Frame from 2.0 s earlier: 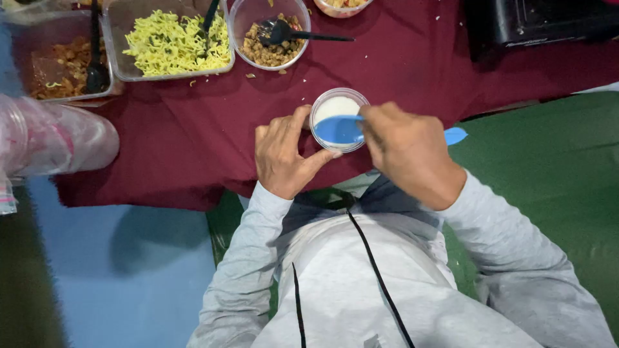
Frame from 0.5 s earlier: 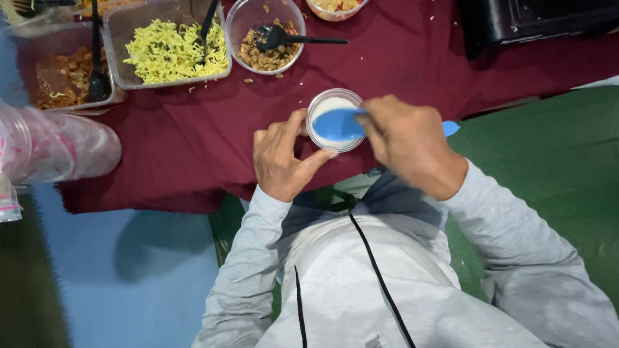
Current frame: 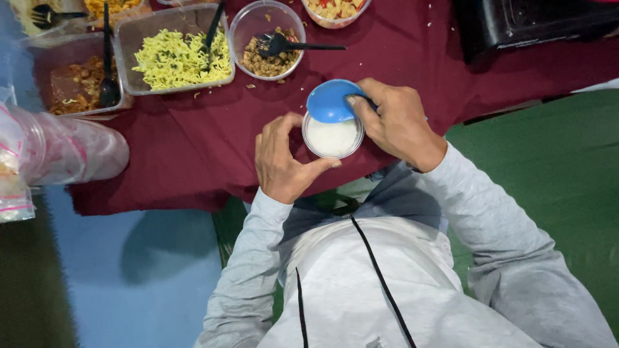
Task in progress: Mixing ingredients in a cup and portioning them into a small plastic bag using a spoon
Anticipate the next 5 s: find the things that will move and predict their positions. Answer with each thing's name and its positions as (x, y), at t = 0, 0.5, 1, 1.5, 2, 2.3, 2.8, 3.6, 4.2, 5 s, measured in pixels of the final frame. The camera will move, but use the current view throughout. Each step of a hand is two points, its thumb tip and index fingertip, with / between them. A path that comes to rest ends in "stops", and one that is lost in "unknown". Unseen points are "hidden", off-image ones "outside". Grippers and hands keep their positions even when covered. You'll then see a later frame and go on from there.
blue plastic rice spoon: (350, 102) (348, 141) (363, 124) (363, 117) (354, 123) (353, 129) (355, 136) (346, 136) (348, 132) (356, 123)
right hand: (357, 102)/(352, 100) (352, 139)/(352, 134) (366, 120)/(364, 114) (365, 116)/(365, 99) (359, 119)/(353, 85) (347, 140)/(354, 125) (355, 155)/(347, 141) (363, 152)/(342, 137) (368, 149)/(343, 134) (370, 146)/(356, 131)

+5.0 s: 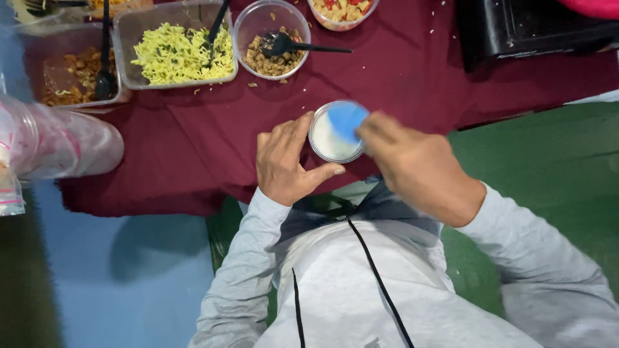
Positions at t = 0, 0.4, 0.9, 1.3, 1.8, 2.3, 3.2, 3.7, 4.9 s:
blue plastic rice spoon: (360, 126) (375, 119) (355, 99) (364, 124) (353, 130) (350, 126) (369, 120) (361, 108) (353, 117)
clear plastic cup of white rice: (339, 131) (337, 131) (331, 122) (335, 122) (335, 122) (337, 122) (337, 120) (334, 116) (334, 115)
left hand: (345, 169)/(312, 113) (340, 161)/(310, 113) (341, 160)/(303, 113) (338, 157)/(306, 121) (335, 154)/(309, 122) (333, 152)/(309, 123) (336, 150)/(308, 116) (327, 151)/(311, 124) (324, 150)/(311, 126)
right hand: (373, 149)/(359, 133) (363, 137)/(371, 112) (351, 113)/(346, 87) (366, 135)/(362, 129) (366, 148)/(353, 132) (364, 144)/(351, 130) (359, 134)/(366, 114) (360, 125)/(362, 108) (364, 131)/(351, 121)

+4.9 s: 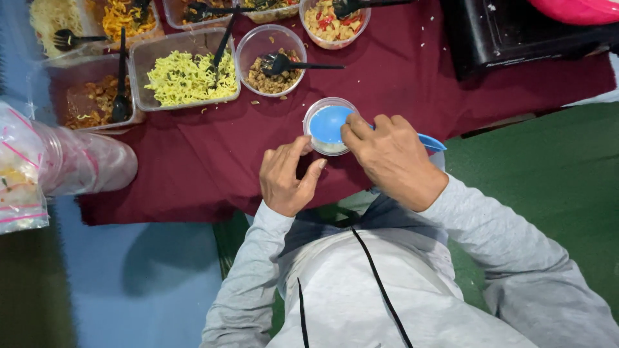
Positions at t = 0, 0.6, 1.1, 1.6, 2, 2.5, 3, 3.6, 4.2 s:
blue plastic rice spoon: (350, 127) (373, 125) (365, 110) (361, 121) (352, 137) (350, 136) (357, 136) (357, 138) (362, 151)
left hand: (324, 159)/(310, 137) (323, 154)/(304, 129) (324, 156)/(302, 129) (343, 169)/(304, 125) (340, 166)/(307, 124) (336, 164)/(307, 125) (338, 163)/(307, 124) (335, 163)/(307, 127) (330, 159)/(307, 126)
right hand: (361, 140)/(348, 131) (360, 140)/(368, 132) (359, 125)/(361, 105) (364, 135)/(360, 120) (364, 151)/(350, 138) (361, 149)/(344, 136) (365, 153)/(360, 141) (377, 152)/(358, 137) (375, 166)/(361, 153)

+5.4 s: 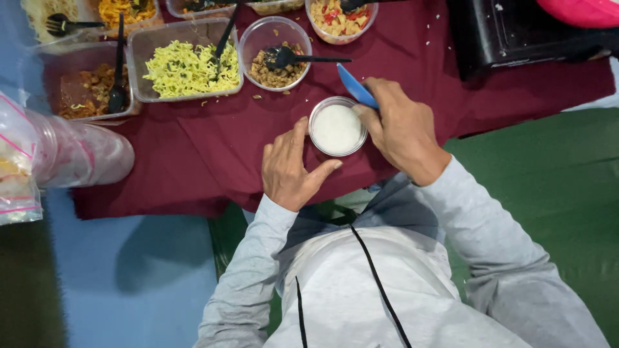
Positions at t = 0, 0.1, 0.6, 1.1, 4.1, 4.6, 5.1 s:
blue plastic rice spoon: (365, 95) (363, 97) (357, 132) (358, 139) hidden hidden hidden
left hand: (342, 162)/(305, 119) (341, 162)/(304, 119) (334, 155)/(306, 121) (330, 156)/(305, 121) (332, 141)/(317, 116) (314, 147)/(308, 125) (302, 166)/(292, 157)
right hand: (357, 109)/(362, 85) (363, 112)/(367, 93) (368, 150)/(352, 133) (369, 160)/(355, 146) unknown

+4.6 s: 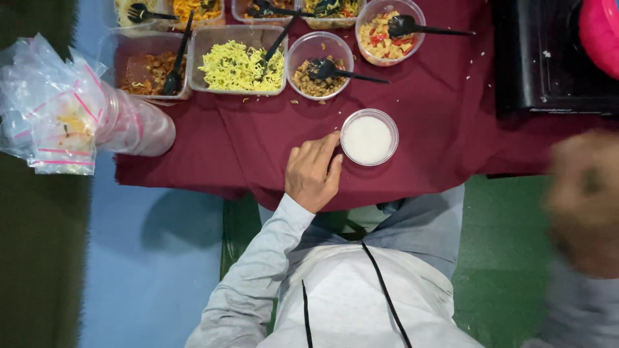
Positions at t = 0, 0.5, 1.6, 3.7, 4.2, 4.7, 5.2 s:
small clear zip bag with pink seal: hidden hidden hidden (23, 25) (27, 35) (74, 11) (297, 181)
left hand: (339, 155)/(337, 133) (324, 169)/(317, 159) (247, 135)/(241, 130) (243, 135)/(240, 135) (239, 135)/(237, 136) (242, 133)/(242, 130) (251, 129)/(249, 127)
right hand: (530, 161)/(532, 168) (376, 232)/(374, 225) (99, 70)/(115, 73) outside (18, 9)/(35, 25) (83, 16)/(96, 30) (318, 192)/(314, 186)

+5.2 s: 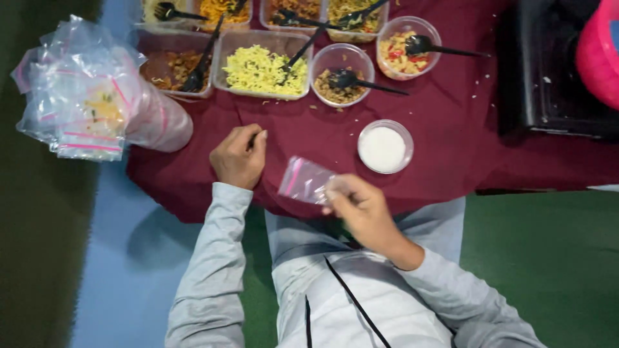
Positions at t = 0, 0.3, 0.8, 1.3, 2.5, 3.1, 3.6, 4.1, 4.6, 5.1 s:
small clear zip bag with pink seal: (309, 182) (351, 149) (336, 171) (331, 175) (333, 181) (336, 162) (328, 167) (333, 161) (337, 156) (328, 154)
left hand: (265, 132)/(262, 130) (311, 166)/(313, 158) (338, 165)/(342, 163) (333, 171)/(333, 171) (331, 167)/(332, 168) (321, 161)/(320, 162) (318, 155)/(319, 143) (320, 148)/(323, 143) (318, 153)/(314, 148) (330, 160)/(327, 155)
right hand: (329, 193)/(325, 187) (369, 171)/(366, 168) (345, 186)/(343, 179) (342, 179)/(343, 156) (342, 172)/(336, 165) (336, 165)/(340, 167) (336, 165)/(333, 159) (344, 154)/(338, 146) (344, 157)/(343, 158) (334, 155)/(335, 163)

